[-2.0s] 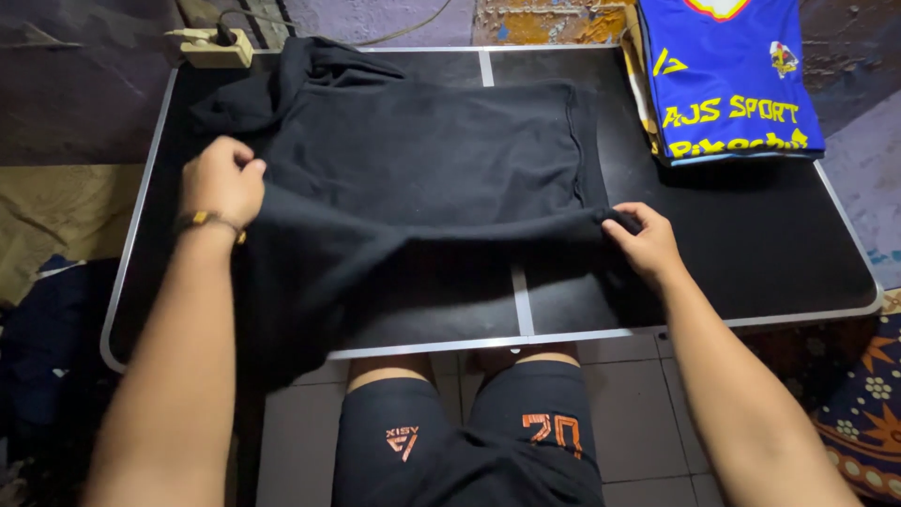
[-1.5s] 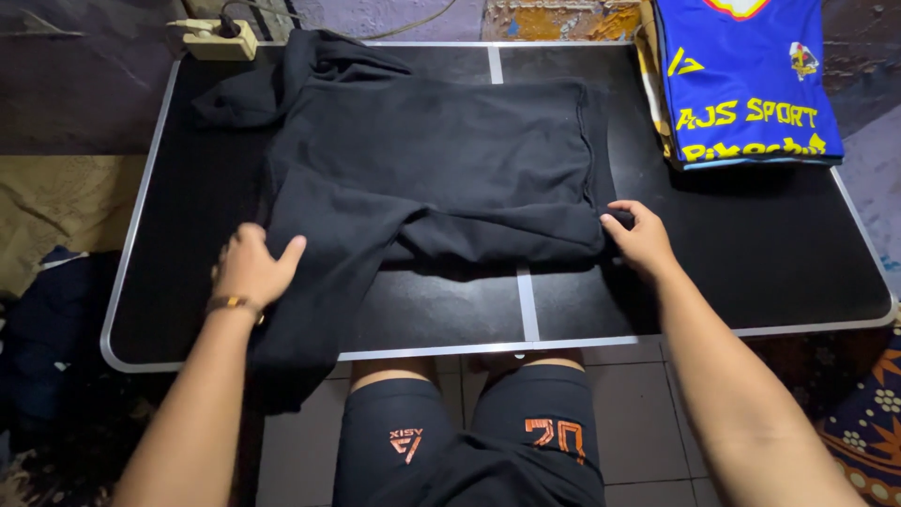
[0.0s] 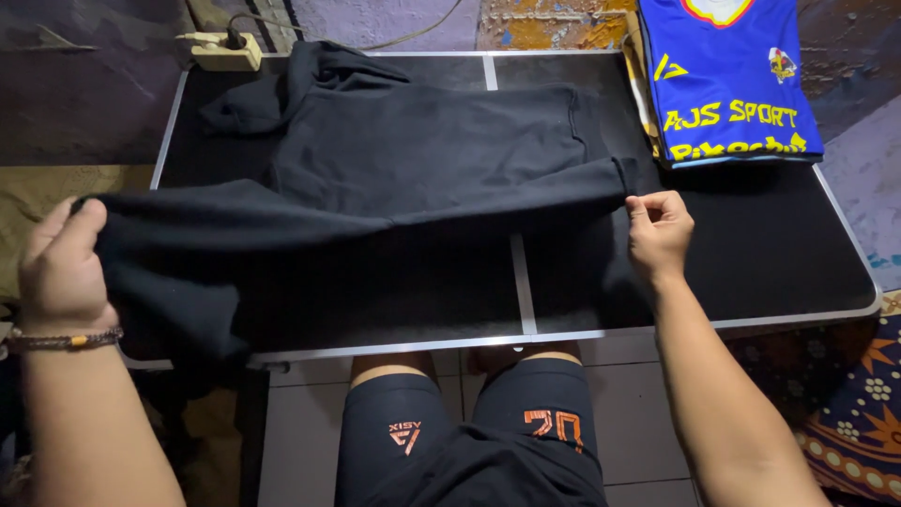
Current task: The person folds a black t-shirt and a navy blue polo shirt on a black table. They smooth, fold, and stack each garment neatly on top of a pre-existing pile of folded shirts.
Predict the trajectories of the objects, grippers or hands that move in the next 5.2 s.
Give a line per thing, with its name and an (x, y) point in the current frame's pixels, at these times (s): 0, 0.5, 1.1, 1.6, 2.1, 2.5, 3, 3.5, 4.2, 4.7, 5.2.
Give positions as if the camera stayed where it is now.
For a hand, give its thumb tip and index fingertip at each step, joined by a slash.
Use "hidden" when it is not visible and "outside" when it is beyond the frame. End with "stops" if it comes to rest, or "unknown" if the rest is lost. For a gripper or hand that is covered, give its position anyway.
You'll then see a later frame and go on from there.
black long-sleeved shirt: (408, 183) (415, 177) (427, 170) (443, 161) (444, 170) (448, 170) (432, 170) (441, 164) stops
left hand: (97, 204)/(100, 213) (152, 154)/(134, 187) (223, 62)/(211, 86) (342, 64)/(341, 63) (324, 216)/(300, 198) (291, 193)/(282, 168) (554, 185)/(542, 165) (535, 131)/(524, 118) (556, 177)/(557, 157) (462, 204)/(454, 193) (438, 192)/(419, 202)
right hand: (633, 196)/(639, 208) (618, 211)/(631, 225) (595, 232)/(609, 231) (601, 232)/(616, 237) (610, 218)/(619, 203) (611, 233)/(617, 229) (607, 245)/(617, 227) (618, 251)/(622, 233) (608, 255)/(612, 244) (619, 199)/(622, 194) (589, 182)/(590, 182)

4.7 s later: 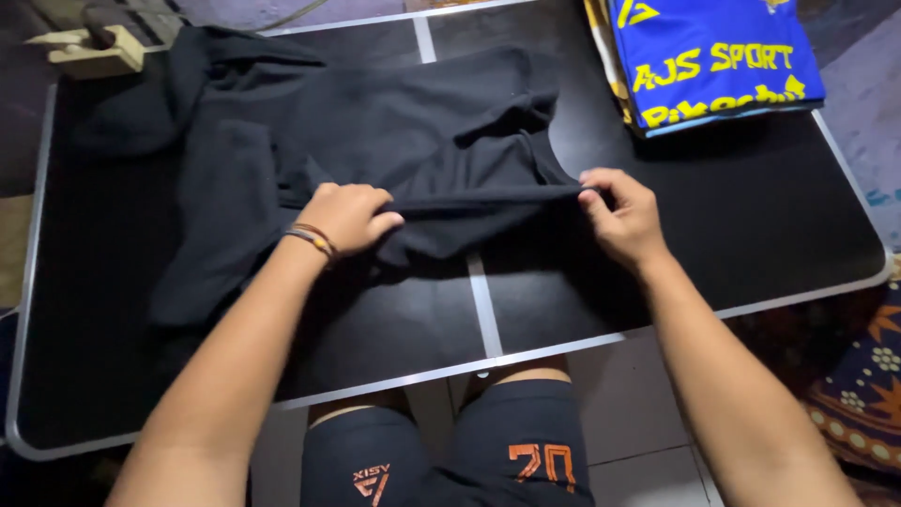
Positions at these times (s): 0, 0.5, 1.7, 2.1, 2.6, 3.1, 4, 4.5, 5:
black long-sleeved shirt: (363, 169) (363, 172) (370, 149) (376, 145) (382, 140) (393, 156) (385, 152) (385, 167) (381, 176)
left hand: (398, 218)/(390, 202) (365, 209)/(348, 220) (455, 30)/(442, 38) (529, 71)/(527, 56) (515, 55)/(513, 28) (411, 193)/(404, 184) (363, 210)/(354, 180) (265, 248)/(214, 236) (190, 247)/(192, 267)
right hand: (581, 193)/(583, 187) (547, 172)/(548, 170) (525, 260)/(555, 258) (568, 261)/(580, 259) (593, 291)/(541, 285) (600, 282)/(596, 257) (559, 158)/(571, 130) (502, 203)/(508, 182) (502, 202)/(510, 179)

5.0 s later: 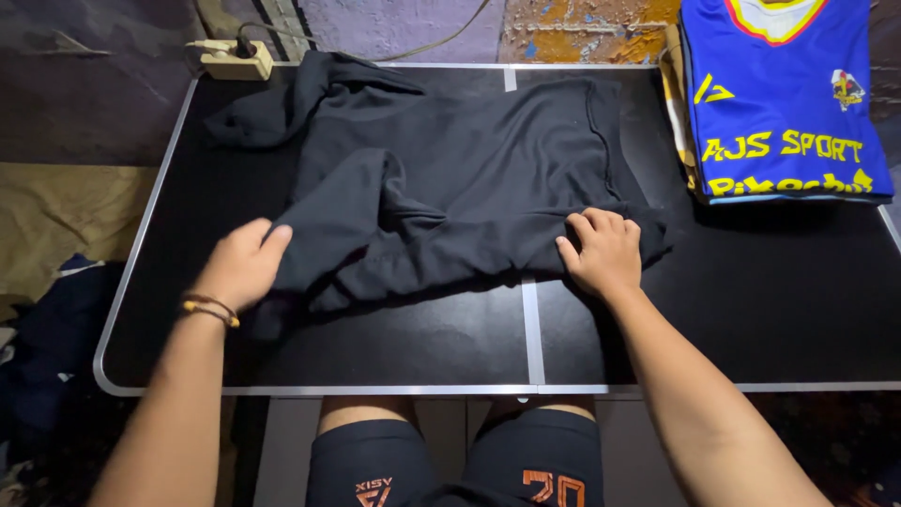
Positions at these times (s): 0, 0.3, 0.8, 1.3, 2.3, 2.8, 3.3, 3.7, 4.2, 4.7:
black long-sleeved shirt: (458, 197) (462, 193) (451, 188) (447, 193) (437, 197) (441, 188) (443, 193) stops
left hand: (286, 229)/(280, 248) (385, 96)/(361, 120) (296, 242)/(303, 225) (304, 305)/(306, 286) (281, 276)/(287, 260) (285, 278)/(300, 254) (278, 297)/(295, 288) (305, 279)/(321, 265) (300, 278)/(314, 264) (293, 280)/(296, 269)
right hand: (561, 239)/(572, 220) (562, 241)/(572, 222) (559, 241)/(569, 220) (593, 225)/(610, 226) (551, 140)/(556, 138) (726, 44)/(722, 40) (667, 227)/(666, 241) (627, 232)/(647, 206) (652, 243)/(702, 219) (651, 232)/(665, 211)

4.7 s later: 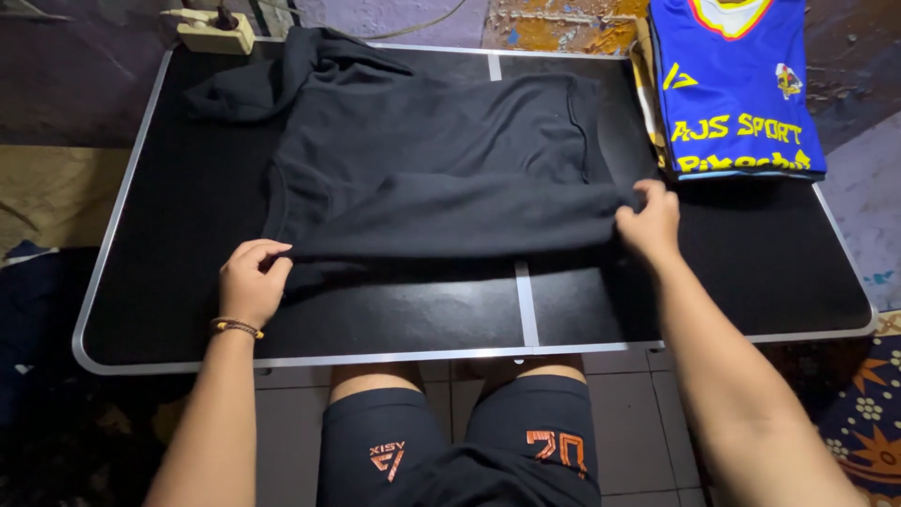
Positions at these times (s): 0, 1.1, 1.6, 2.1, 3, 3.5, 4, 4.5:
black long-sleeved shirt: (439, 172) (429, 184) (433, 183) (438, 186) (453, 216) (453, 208) (456, 210) (444, 213)
left hand: (284, 259)/(287, 248) (292, 308)/(272, 265) (281, 299)/(269, 277) (365, 284)/(352, 242) (448, 283)/(438, 241) (413, 259)/(394, 233) (330, 129)/(303, 115) (298, 103)/(301, 103)
right hand: (625, 209)/(638, 189) (551, 252)/(553, 215) (554, 262)/(557, 222) (568, 270)/(560, 229) (472, 286)/(470, 250) (543, 261)/(563, 232) (582, 143)/(579, 121) (596, 114)/(592, 99)

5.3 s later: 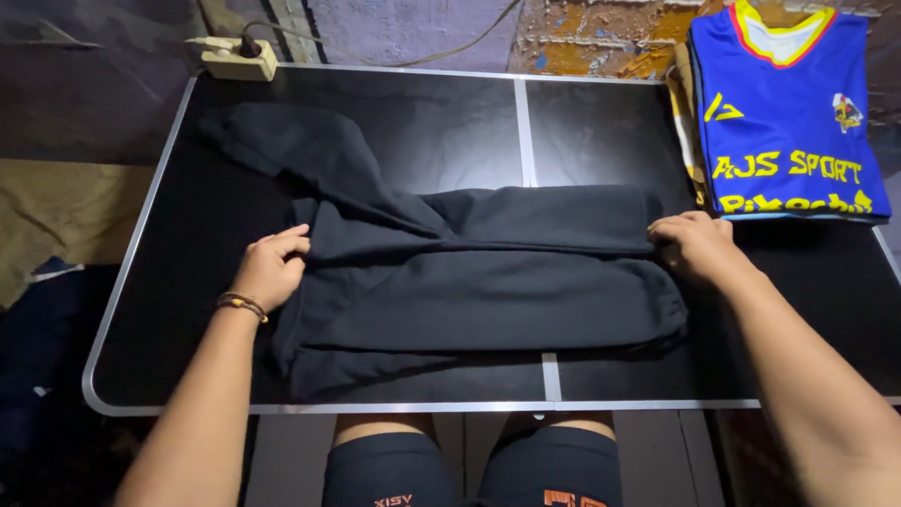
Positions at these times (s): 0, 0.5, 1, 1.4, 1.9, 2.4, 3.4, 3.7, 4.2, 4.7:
left hand: (298, 257)/(315, 249) (319, 273)/(319, 267) (317, 266)/(320, 253) (320, 266)/(327, 251) (323, 268)/(329, 255) (321, 270)/(330, 256) (328, 264)/(326, 241) (328, 263)/(331, 241) (321, 252)/(334, 235) (326, 251)/(340, 235)
right hand: (666, 252)/(650, 243) (520, 230)/(521, 201) (457, 241)/(449, 215) (427, 211)/(438, 200) (296, 207)/(294, 167) (301, 186)/(314, 169) (402, 112)/(391, 79) (551, 168)/(542, 147) (643, 212)/(628, 202) (656, 220)/(642, 210)

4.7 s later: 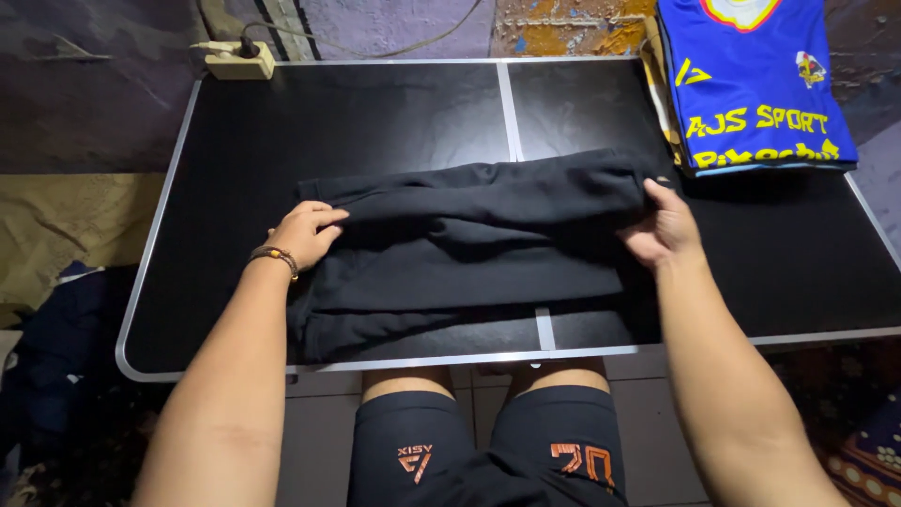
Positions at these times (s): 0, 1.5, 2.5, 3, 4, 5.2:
black long-sleeved shirt: (472, 246) (473, 237) (474, 240) (471, 234) (471, 245) (453, 235)
left hand: (336, 229)/(348, 215) (354, 194)/(354, 201) (430, 267)/(437, 221) (299, 269)/(275, 241) (288, 300)/(283, 302) (265, 271)/(249, 270)
right hand: (643, 176)/(629, 169) (661, 82)/(683, 72) (554, 195)/(559, 176) (520, 190)/(530, 161) (295, 266)/(304, 258) (294, 171)/(310, 161)

